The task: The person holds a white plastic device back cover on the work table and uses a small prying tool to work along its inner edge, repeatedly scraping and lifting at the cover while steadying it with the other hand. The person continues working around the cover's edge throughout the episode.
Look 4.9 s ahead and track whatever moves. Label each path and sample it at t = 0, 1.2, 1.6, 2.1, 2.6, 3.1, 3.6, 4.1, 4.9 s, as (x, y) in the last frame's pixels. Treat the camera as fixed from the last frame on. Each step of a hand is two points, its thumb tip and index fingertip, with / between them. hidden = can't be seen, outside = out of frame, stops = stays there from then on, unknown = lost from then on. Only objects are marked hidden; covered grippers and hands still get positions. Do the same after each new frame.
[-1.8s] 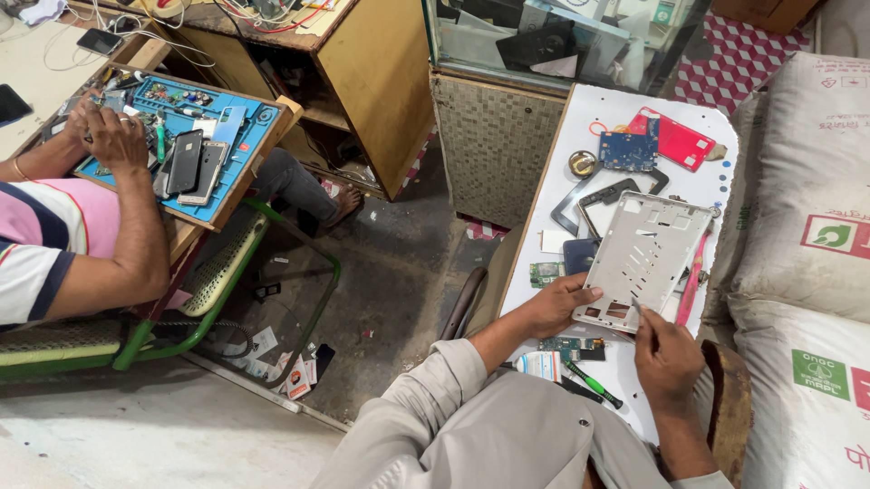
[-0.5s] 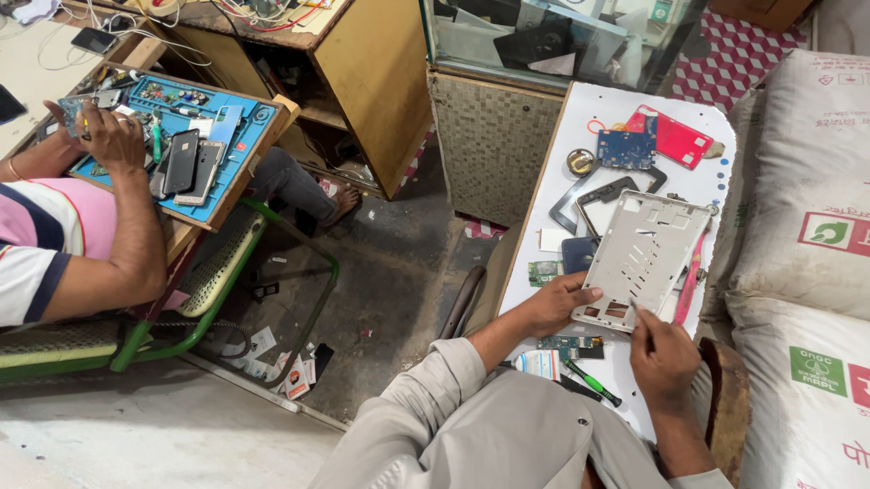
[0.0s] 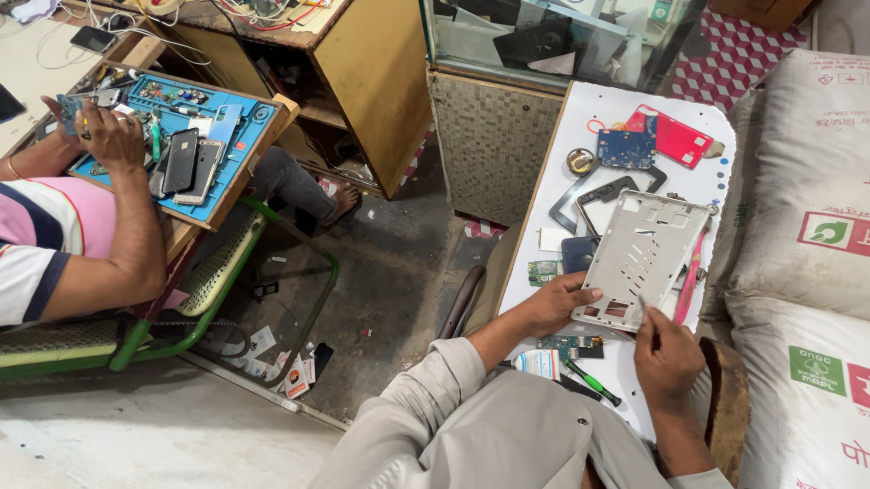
white plastic tablet back cover: (642, 262) (641, 264) (640, 263) (642, 264) (636, 267) (619, 273) (614, 269) (604, 264) (604, 267)
small metal prying tool: (643, 306) (635, 305) (639, 305) (627, 310) (628, 314) (646, 319) (642, 320) (641, 320) (628, 324)
left hand: (598, 291)/(611, 286) (596, 292)/(609, 289) (596, 293)/(609, 290) (596, 293)/(608, 291) (590, 296)/(605, 292) (582, 310)/(595, 304) (584, 310)/(597, 299) (582, 323)/(595, 311) (580, 339)/(590, 322)
right hand: (643, 316)/(646, 307) (641, 318)/(645, 309) (642, 318)/(644, 311) (635, 322)/(638, 312) (636, 323)/(638, 314) (643, 336)/(645, 329) (638, 337)/(640, 322) stops

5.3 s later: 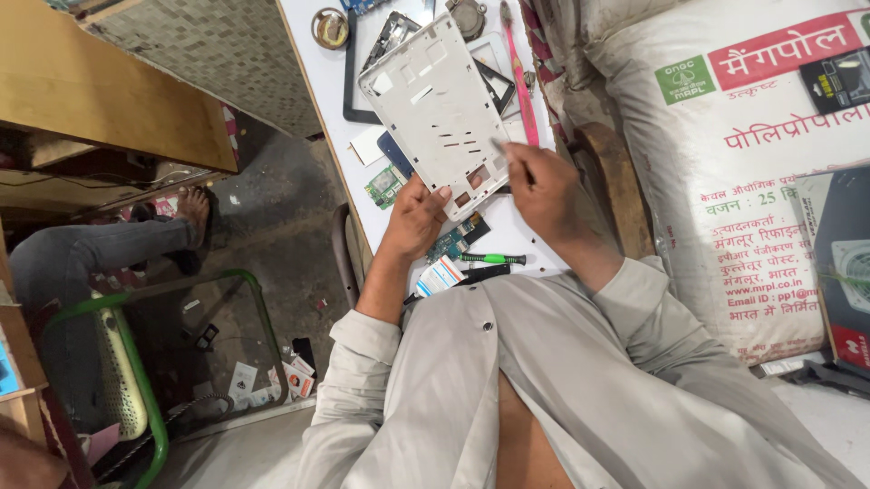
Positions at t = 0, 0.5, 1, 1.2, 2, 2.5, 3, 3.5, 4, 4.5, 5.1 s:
white plastic tablet back cover: (436, 114) (430, 118) (432, 116) (433, 117) (438, 114) (439, 114) (435, 115) (431, 115) (437, 109) (448, 95) (458, 91)
small metal prying tool: (499, 145) (491, 151) (490, 153) (488, 152) (484, 161) (482, 160) (495, 146) (478, 161) (487, 149) (491, 126) (491, 132)
left hand: (447, 189)/(457, 163) (449, 190)/(454, 162) (453, 193)/(460, 163) (456, 192)/(463, 163) (459, 189)/(464, 161) (457, 186)/(462, 158) (456, 186)/(461, 160) (453, 185)/(459, 159) (449, 165)/(456, 149) (452, 153)/(461, 129) (460, 154)/(470, 135)
right hand: (506, 164)/(500, 151) (501, 164)/(493, 154) (499, 168)/(491, 157) (503, 166)/(493, 155) (504, 166)/(495, 156) (502, 164)/(495, 155) (502, 157)/(497, 147) (497, 164)/(488, 157) (501, 156)/(495, 144) (501, 134)/(499, 127) (500, 140)/(499, 128)

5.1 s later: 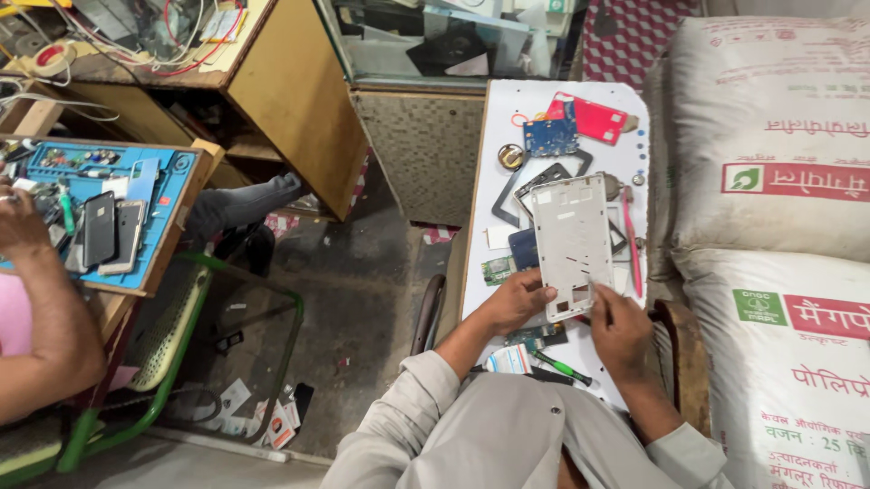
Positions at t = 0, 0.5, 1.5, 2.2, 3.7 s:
left hand: (556, 291)/(567, 281) (549, 281)/(564, 279) (542, 296)/(557, 287) (546, 308)/(554, 298) (513, 264)/(490, 257)
right hand: (597, 293)/(599, 284) (586, 296)/(590, 289) (590, 305)/(594, 315) (578, 307)/(585, 322) (603, 298)/(607, 286)

